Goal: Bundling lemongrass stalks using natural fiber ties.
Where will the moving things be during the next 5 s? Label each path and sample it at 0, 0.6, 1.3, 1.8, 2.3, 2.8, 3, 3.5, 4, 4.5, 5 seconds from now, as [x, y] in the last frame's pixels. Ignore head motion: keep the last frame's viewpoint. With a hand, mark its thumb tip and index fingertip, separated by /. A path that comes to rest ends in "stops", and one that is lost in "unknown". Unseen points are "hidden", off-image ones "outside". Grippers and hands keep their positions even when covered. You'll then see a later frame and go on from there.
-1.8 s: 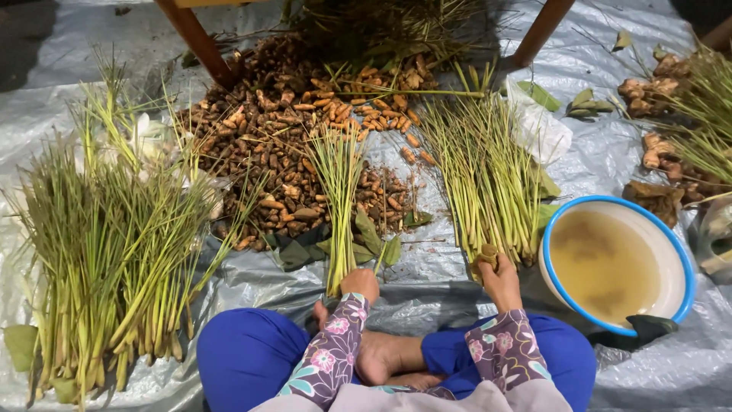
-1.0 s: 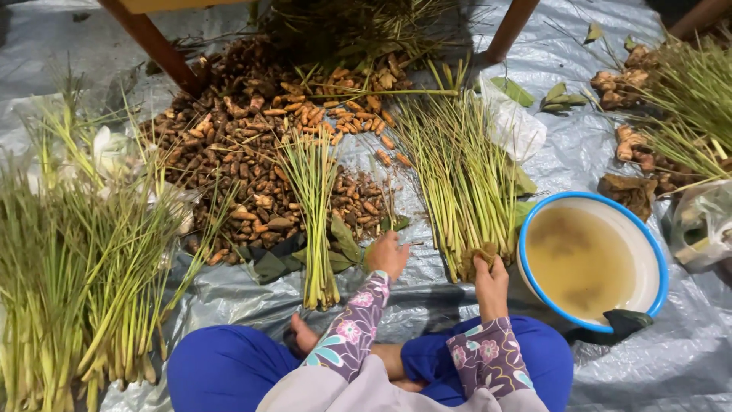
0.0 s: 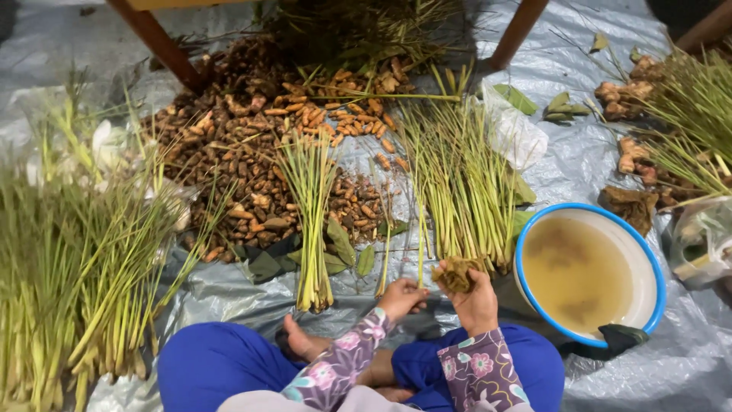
crumpled brown rag: [454, 276] [379, 331] [364, 340] [369, 337] [370, 336] [367, 339] [368, 337] [371, 331] stops
long green lemongrass stalk: [421, 229] [384, 251] [380, 256] [381, 275] [383, 274] [378, 273] [380, 278] [389, 282] [373, 305] [372, 317] [371, 320]
left hand: [428, 293]/[419, 288] [373, 345]/[373, 340] [359, 360]/[358, 343] [366, 376]/[361, 366] [363, 369]/[362, 362] [360, 372]/[362, 375] [360, 380]/[363, 379] [357, 386]/[359, 387] [356, 366]/[360, 373] [348, 385]/[350, 388] [340, 387]/[343, 390]
right hand: [471, 269]/[453, 261] [389, 327]/[370, 321] [363, 337]/[350, 332] [369, 329]/[361, 333] [368, 331]/[361, 331] [365, 333]/[358, 333] [370, 329]/[362, 331] [375, 324]/[365, 324] [364, 328]/[359, 328] [369, 321]/[358, 323] [370, 320]/[361, 321]

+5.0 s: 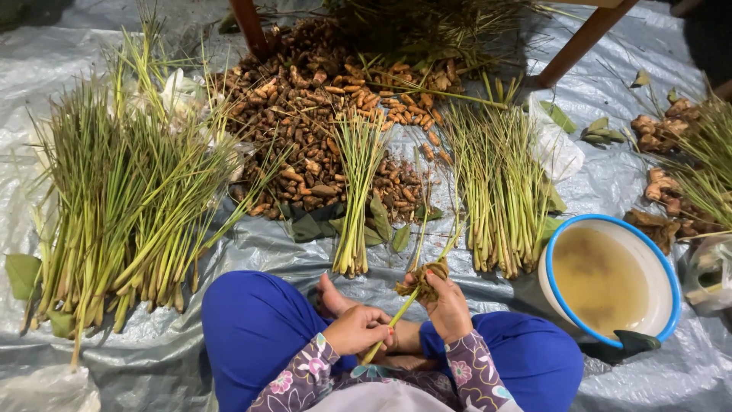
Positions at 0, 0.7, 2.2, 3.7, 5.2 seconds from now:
crumpled brown rag: [423, 282] [419, 283] [426, 272] [436, 265] [451, 253]
long green lemongrass stalk: [428, 275] [418, 284] [413, 292] [405, 299] [397, 305]
left hand: [391, 330]/[393, 334] [402, 316]/[400, 323] [386, 330]/[387, 336] [373, 342]/[369, 353] [354, 352]/[352, 359]
right hand: [428, 274]/[419, 275] [423, 275]/[413, 275] [432, 265]/[422, 266] [442, 258]/[435, 257] [459, 245]/[450, 242]

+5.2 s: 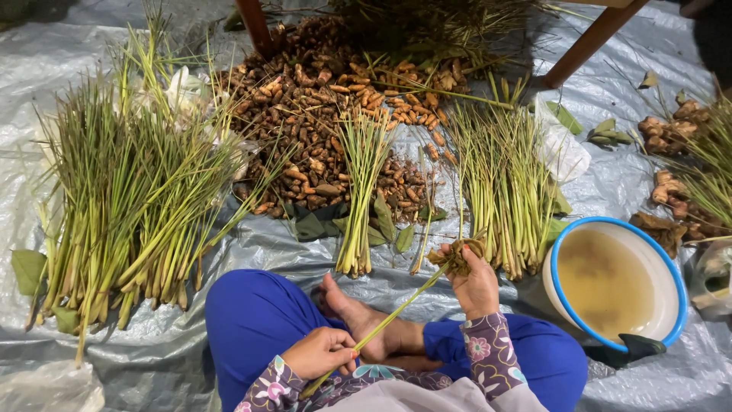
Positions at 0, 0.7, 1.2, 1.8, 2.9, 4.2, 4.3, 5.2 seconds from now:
crumpled brown rag: [457, 255] [467, 252] [469, 248] [484, 241] [436, 262] [428, 270] [432, 266] [429, 282]
long green lemongrass stalk: [403, 307] [396, 309] [390, 308] [369, 305] [459, 228] [447, 218] [454, 217] [420, 207]
left hand: [359, 353]/[356, 360] [346, 353]/[345, 360] [343, 352]/[342, 358] [328, 344]/[329, 349] [402, 302]/[407, 311] [423, 311]/[424, 310] [422, 308]/[425, 309] [407, 288]/[413, 282]
right hand: [465, 247]/[456, 244] [473, 245]/[466, 240] [476, 239]/[470, 235] [494, 233]/[488, 224] [440, 256]/[435, 258] [436, 258]/[421, 257] [452, 252]/[424, 245] [429, 275]/[421, 296]

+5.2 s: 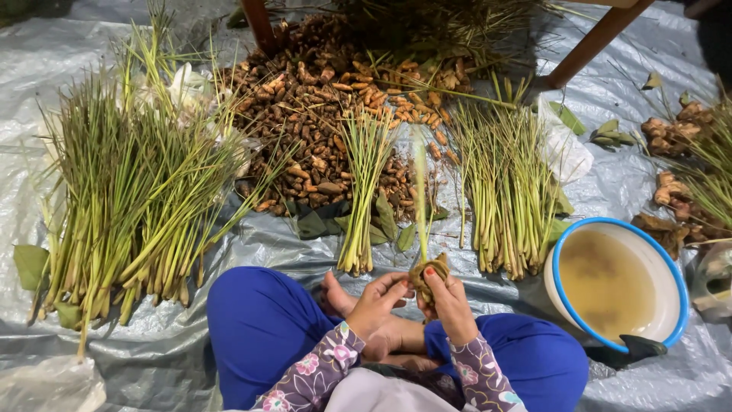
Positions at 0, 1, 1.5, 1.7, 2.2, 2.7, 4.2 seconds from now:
crumpled brown rag: [429, 278] [422, 292] [422, 294] [421, 294] [428, 282] stops
long green lemongrass stalk: [421, 204] [397, 197] [406, 190] [403, 190] [382, 196] [430, 193] [442, 199]
left hand: [407, 285]/[413, 278] [412, 258]/[413, 257] [416, 266]/[420, 264] [413, 267]/[416, 266] [401, 261]/[406, 253] [407, 270]/[413, 259] [420, 296]/[423, 275]
right hand: [429, 271]/[421, 293] [421, 282]/[409, 289] [420, 280]/[410, 290] [421, 277]/[408, 294] [435, 271]/[419, 269] [414, 278]/[415, 278] [425, 272]/[418, 265]

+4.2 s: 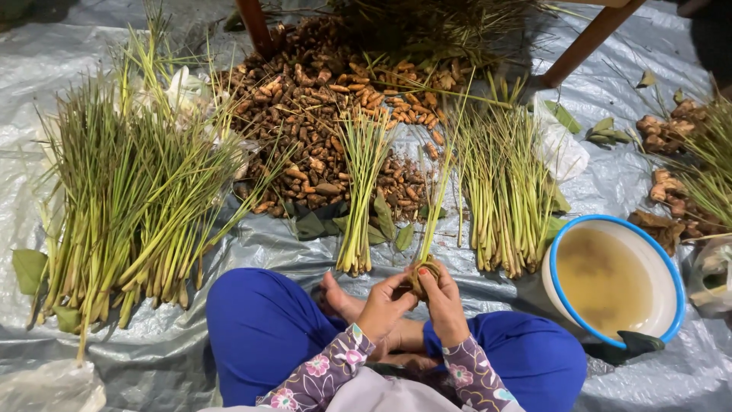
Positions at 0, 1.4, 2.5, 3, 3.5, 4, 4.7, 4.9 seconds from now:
crumpled brown rag: [423, 278] [433, 275] [428, 275] [426, 271] [416, 269] [420, 271] [431, 263] [429, 265]
long green lemongrass stalk: [439, 199] [442, 233] [442, 244] [435, 239] [440, 237] [443, 239] [445, 251] [443, 252]
left hand: [419, 296]/[421, 274] [427, 302]/[435, 294] [424, 305]/[431, 304] [422, 296]/[427, 297] [416, 295]/[418, 302] [422, 301]/[424, 304] [423, 312]/[428, 311] [422, 293]/[427, 301]
right hand: [422, 272]/[416, 265] [435, 263]/[427, 266] [455, 258]/[427, 250] [428, 298]/[440, 270] [425, 273]/[419, 268] [428, 271]/[425, 265] [441, 260]/[439, 257] [437, 261]/[435, 259]

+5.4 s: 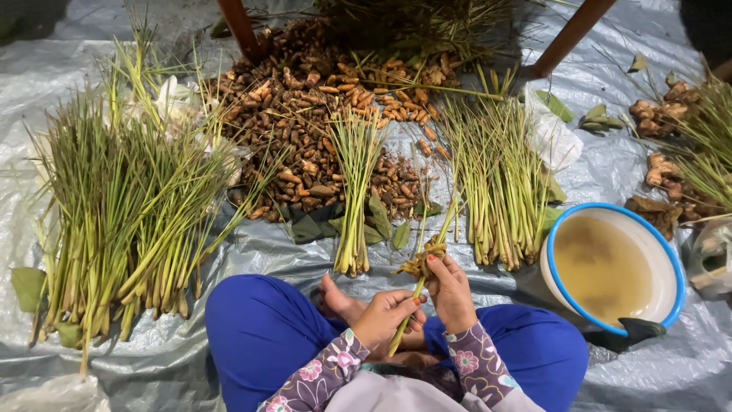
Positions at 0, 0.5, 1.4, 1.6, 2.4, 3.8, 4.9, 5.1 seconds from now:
crumpled brown rag: [426, 261] [430, 259] [417, 255] [408, 253] [396, 245] [403, 238] [415, 226] [417, 223]
long green lemongrass stalk: [431, 261] [429, 271] [413, 277] [405, 276] [386, 282] [379, 295] [368, 305] [365, 307]
left hand: [418, 300]/[427, 303] [417, 307]/[426, 310] [401, 307]/[409, 300] [397, 310]/[405, 310] [374, 322]/[382, 323] [359, 340]/[365, 342] [340, 351]/[349, 354] [337, 353]/[344, 358]
right hand: [430, 257]/[431, 259] [436, 255]/[434, 252] [421, 250]/[417, 245] [413, 249]/[411, 247] [401, 242]/[396, 239] [409, 233]/[411, 232] [418, 223]/[417, 219] [424, 220]/[424, 218]

